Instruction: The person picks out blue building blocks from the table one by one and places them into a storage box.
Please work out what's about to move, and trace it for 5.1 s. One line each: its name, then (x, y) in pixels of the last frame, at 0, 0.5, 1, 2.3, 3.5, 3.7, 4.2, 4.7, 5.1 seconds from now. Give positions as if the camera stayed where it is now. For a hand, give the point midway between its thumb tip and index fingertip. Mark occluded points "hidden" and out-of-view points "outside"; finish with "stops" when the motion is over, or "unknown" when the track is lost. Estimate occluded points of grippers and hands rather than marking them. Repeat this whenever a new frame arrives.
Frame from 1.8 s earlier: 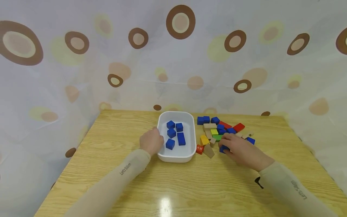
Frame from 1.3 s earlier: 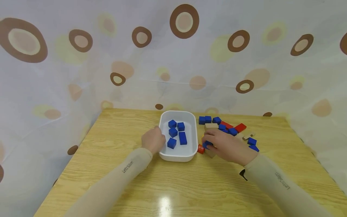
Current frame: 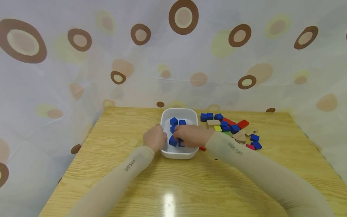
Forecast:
blue cube with white letter: (257, 145) (257, 145) (257, 145) hidden (258, 149) (259, 150) (262, 156) (258, 154) (244, 146)
right hand: (182, 142) (181, 144) (193, 143) (239, 149) (256, 149) (256, 150) (258, 155) (255, 153) (241, 147)

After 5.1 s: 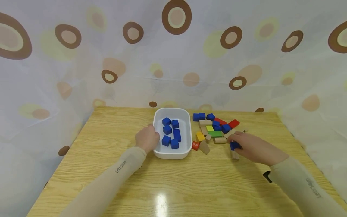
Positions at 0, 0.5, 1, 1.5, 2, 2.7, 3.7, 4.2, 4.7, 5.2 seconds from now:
blue cube with white letter: (235, 145) (207, 135) (182, 129) (168, 129) (164, 130) (162, 135) stops
right hand: (232, 146) (207, 137) (183, 132) (172, 130) (167, 129) (169, 132) (208, 140) (225, 140) (235, 136) (242, 137)

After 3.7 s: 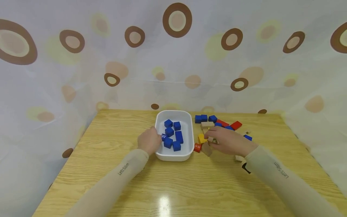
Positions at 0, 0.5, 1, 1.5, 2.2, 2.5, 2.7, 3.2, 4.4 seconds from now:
small blue cube block: (248, 138) (248, 138) (248, 138) (247, 138) (248, 139) (247, 140) (243, 138) (227, 135) (185, 122)
right hand: (209, 141) (227, 141) (237, 138) (245, 138) (246, 140) (245, 140) (242, 140) (228, 137) (186, 124)

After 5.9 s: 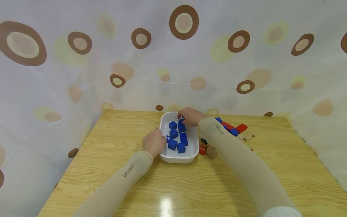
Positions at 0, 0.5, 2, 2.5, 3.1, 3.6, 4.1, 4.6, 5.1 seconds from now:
blue cube block: (203, 121) (203, 121) (203, 121) (203, 123) (203, 121) (193, 122) (188, 124) (187, 126) (189, 130)
right hand: (184, 121) (189, 119) (203, 120) (204, 121) (203, 120) (194, 123) (188, 125) (189, 126) (190, 127)

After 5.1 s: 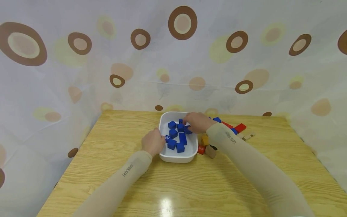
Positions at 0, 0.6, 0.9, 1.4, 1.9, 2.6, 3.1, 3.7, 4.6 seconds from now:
blue block: hidden hidden (207, 122) (209, 121) (207, 121) (206, 121) (207, 118) (199, 121) (182, 148)
right hand: (189, 127) (198, 123) (205, 122) (209, 122) (207, 121) (207, 123) (207, 119) (199, 122) (182, 149)

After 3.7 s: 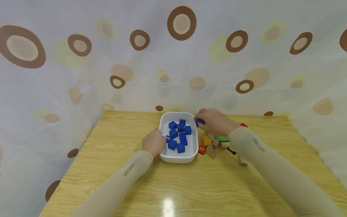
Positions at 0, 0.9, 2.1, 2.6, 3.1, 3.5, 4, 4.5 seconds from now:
blue block: (200, 122) (182, 149) (180, 154) stops
right hand: (199, 122) (182, 149) (190, 144) (207, 130) (219, 123) (216, 120) stops

